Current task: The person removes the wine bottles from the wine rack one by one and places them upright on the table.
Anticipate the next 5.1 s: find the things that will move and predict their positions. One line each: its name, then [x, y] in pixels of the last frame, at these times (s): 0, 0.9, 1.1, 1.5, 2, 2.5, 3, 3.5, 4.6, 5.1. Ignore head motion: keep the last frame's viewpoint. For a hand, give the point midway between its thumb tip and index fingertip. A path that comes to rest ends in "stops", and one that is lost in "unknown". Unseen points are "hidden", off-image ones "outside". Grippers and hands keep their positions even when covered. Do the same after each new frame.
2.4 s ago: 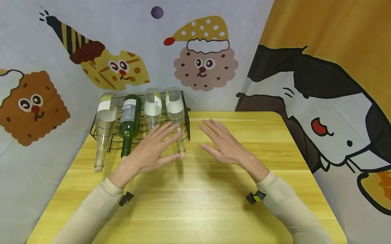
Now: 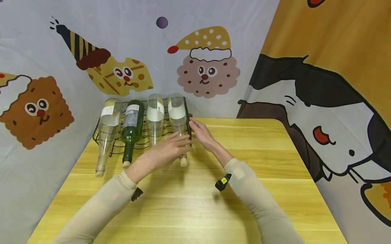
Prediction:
clear glass wine bottle with cork: [178, 123] [180, 122] [180, 122] [179, 119] [178, 115] [176, 111] [175, 107] [174, 105] [165, 100] [162, 107]
left hand: [186, 152] [186, 147] [185, 145] [185, 139] [183, 131] [177, 117] [175, 106] [172, 100] [161, 95] [155, 100]

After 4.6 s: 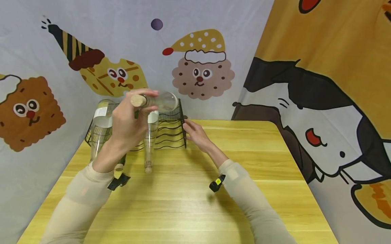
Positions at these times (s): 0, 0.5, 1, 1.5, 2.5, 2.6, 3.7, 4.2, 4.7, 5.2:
clear glass wine bottle with cork: [159, 102] [156, 108] [158, 117] [165, 130] [174, 154] [175, 157] [182, 166] [183, 163] stops
left hand: [154, 96] [148, 101] [149, 110] [157, 119] [173, 139] [175, 141] [188, 147] [190, 142] [190, 140] [190, 138]

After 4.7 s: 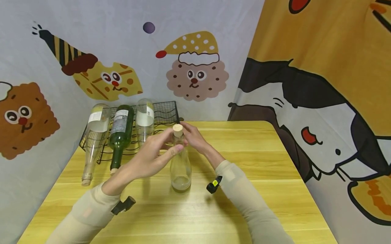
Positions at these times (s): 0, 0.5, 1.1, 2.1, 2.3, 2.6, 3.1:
left hand: [184, 142] [184, 140] [172, 135] [100, 121] [92, 124] [85, 126] [81, 128]

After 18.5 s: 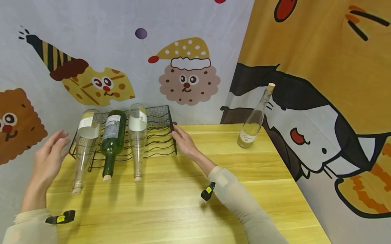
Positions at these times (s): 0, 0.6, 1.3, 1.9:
left hand: [62, 134] [77, 128] [123, 139] [135, 153]

